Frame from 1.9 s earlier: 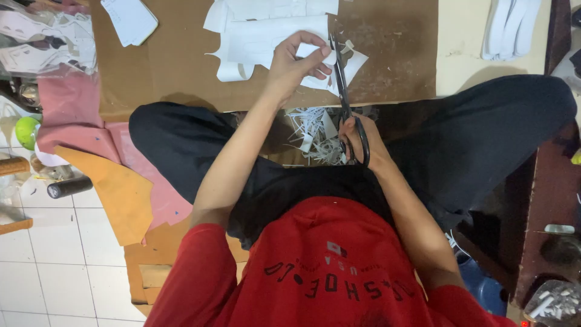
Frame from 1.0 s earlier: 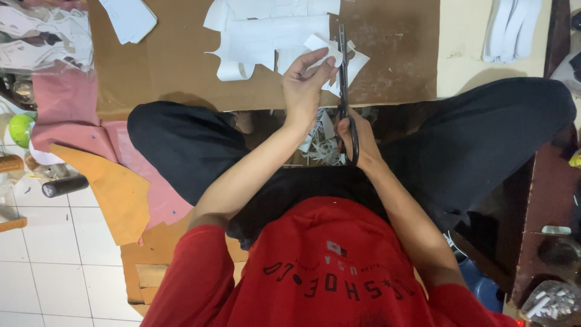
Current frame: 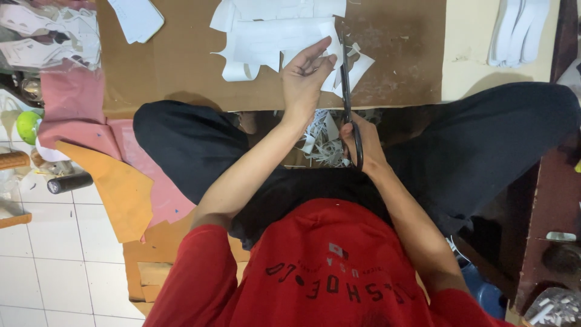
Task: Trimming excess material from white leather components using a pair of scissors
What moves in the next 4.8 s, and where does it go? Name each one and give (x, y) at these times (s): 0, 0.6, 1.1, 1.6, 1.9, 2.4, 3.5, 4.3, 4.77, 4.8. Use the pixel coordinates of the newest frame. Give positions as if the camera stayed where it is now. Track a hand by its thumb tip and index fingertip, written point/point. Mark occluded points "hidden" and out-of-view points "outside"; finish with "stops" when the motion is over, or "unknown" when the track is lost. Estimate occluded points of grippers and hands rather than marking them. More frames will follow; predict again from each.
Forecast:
small white leather strip: (332, 44) (332, 44) (332, 43) (342, 52) (343, 52) (347, 60) (344, 64) (336, 63) (332, 60) (332, 59)
left hand: (333, 62)/(328, 42) (330, 62)/(328, 41) (333, 62)/(329, 37) (340, 73)/(339, 46) (340, 72)/(338, 45) (344, 80)/(346, 50) (345, 66)/(345, 71) (337, 59)/(339, 62) (340, 60)/(340, 68) (340, 61)/(340, 68)

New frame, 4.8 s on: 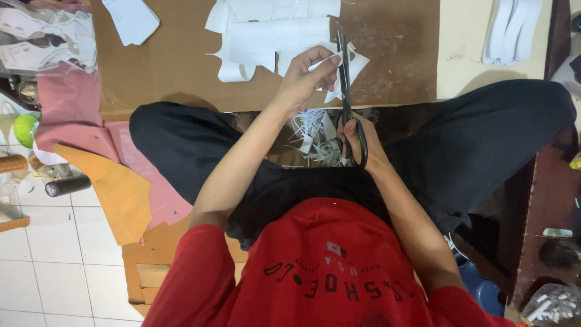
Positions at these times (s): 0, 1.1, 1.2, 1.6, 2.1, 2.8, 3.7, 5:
black scissors: (347, 100) (349, 98) (349, 98) (349, 98) (353, 100) (383, 90) (399, 90) (396, 90)
small white leather strip: (329, 59) (326, 48) (327, 47) (332, 45) (336, 42) outside outside hidden
left hand: (337, 61)/(337, 68) (333, 59)/(337, 56) (334, 58)/(336, 58) (336, 54)/(330, 63) (339, 54)/(331, 58) outside (362, 19)/(345, 29) (339, 61)/(338, 53)
right hand: (352, 124)/(341, 136) (355, 124)/(344, 132) (356, 123)/(345, 132) (353, 119)/(344, 131) (348, 116)/(346, 132) (389, 100)/(365, 123) (410, 103)/(376, 119) (400, 97)/(372, 113)

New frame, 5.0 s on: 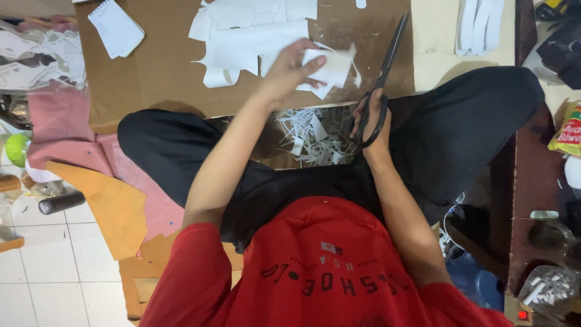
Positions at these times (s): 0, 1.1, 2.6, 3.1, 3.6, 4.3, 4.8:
black scissors: (379, 86) (323, 111) (371, 99) (371, 95) (370, 97) (373, 98) (375, 99)
left hand: (323, 62)/(321, 54) (273, 76)/(276, 64) unknown
right hand: (383, 92)/(358, 111) (335, 135)/(326, 138) (367, 111)/(358, 131) (368, 110)/(358, 132) (365, 109)/(358, 131) (374, 107)/(359, 129) (373, 109)/(359, 131)

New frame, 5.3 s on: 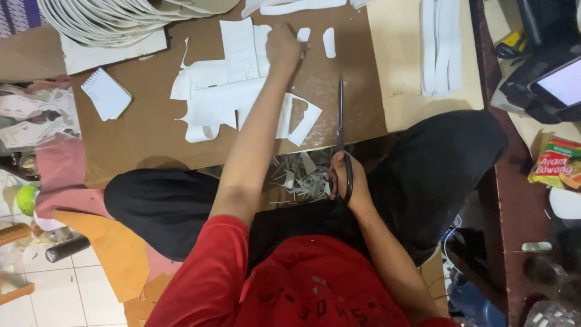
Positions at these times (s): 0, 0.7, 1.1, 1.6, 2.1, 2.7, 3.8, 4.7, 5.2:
black scissors: (341, 143) (339, 143) (340, 142) (342, 143) (325, 144) (331, 112) (293, 152) stops
small white leather strip: (302, 36) (299, 38) (306, 34) (299, 59) stops
rectangular white leather piece: hidden hidden hidden (271, 117) (270, 121) (291, 113) (269, 105) stops
left hand: (308, 44)/(295, 40) (308, 45)/(291, 35) (305, 42)/(302, 30) (280, 99)/(264, 90) (264, 107)/(263, 111) (287, 130)/(287, 111) (276, 120)/(272, 103) stops
right hand: (339, 151)/(330, 171) (339, 153)/(329, 173) (339, 151)/(330, 171) (340, 153)/(331, 170) (318, 156)/(319, 163) (309, 125)/(319, 115) (290, 172)/(294, 178) (293, 174)/(295, 177) (295, 171)/(302, 181)

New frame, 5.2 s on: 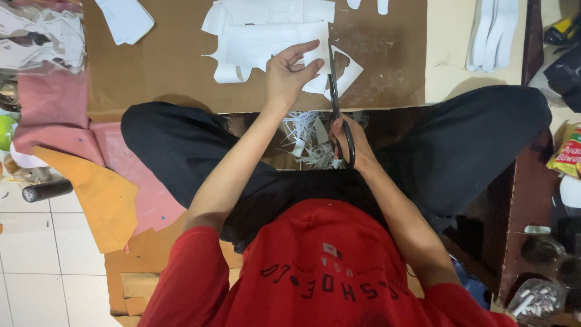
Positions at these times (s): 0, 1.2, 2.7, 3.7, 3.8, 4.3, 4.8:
black scissors: (335, 100) (337, 104) (341, 102) (346, 99) stops
rectangular white leather piece: (315, 48) (316, 51) (327, 61) (332, 72) (333, 72) (333, 70) (327, 62)
left hand: (321, 65)/(316, 46) (323, 67)/(318, 48) (331, 77)/(328, 56) (337, 86)/(334, 66) (338, 86)/(334, 67) (332, 86)/(334, 64) (321, 76)/(318, 48)
right hand: (336, 121)/(334, 136) (334, 116)/(331, 138) (336, 114)/(333, 130) (346, 104)/(338, 129) (347, 105)/(339, 126) (351, 110)/(342, 126) (356, 111)/(341, 127)

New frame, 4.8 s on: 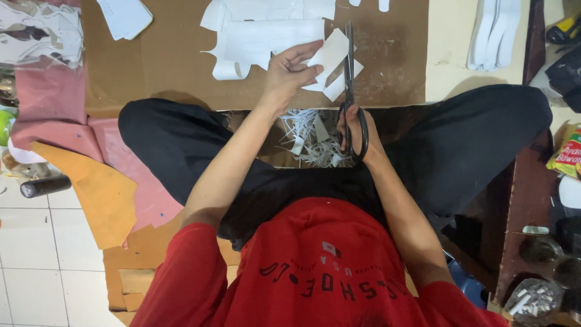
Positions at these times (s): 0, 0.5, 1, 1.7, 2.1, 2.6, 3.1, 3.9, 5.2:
black scissors: (350, 94) (346, 95) (343, 98) (340, 101) (335, 102) (334, 101) (335, 102) (334, 102) (338, 97)
rectangular white leather piece: (328, 57) (320, 49) (317, 47) (313, 40) (317, 38) (320, 44) (317, 42) (325, 44) (332, 53)
left hand: (321, 72)/(318, 43) (310, 60)/(306, 31) (303, 54)/(298, 23) (301, 37)/(294, 15) (323, 58)/(317, 44) (323, 66)/(315, 51) (319, 62)/(313, 50) (320, 60)/(317, 42) (328, 70)/(327, 49)
right hand: (356, 108)/(341, 124) (349, 111)/(339, 126) (345, 114)/(339, 131) (346, 114)/(338, 135) (335, 118)/(327, 133) (334, 114)/(327, 130) (336, 116)/(329, 134) (332, 115)/(333, 137) (337, 107)/(330, 128)

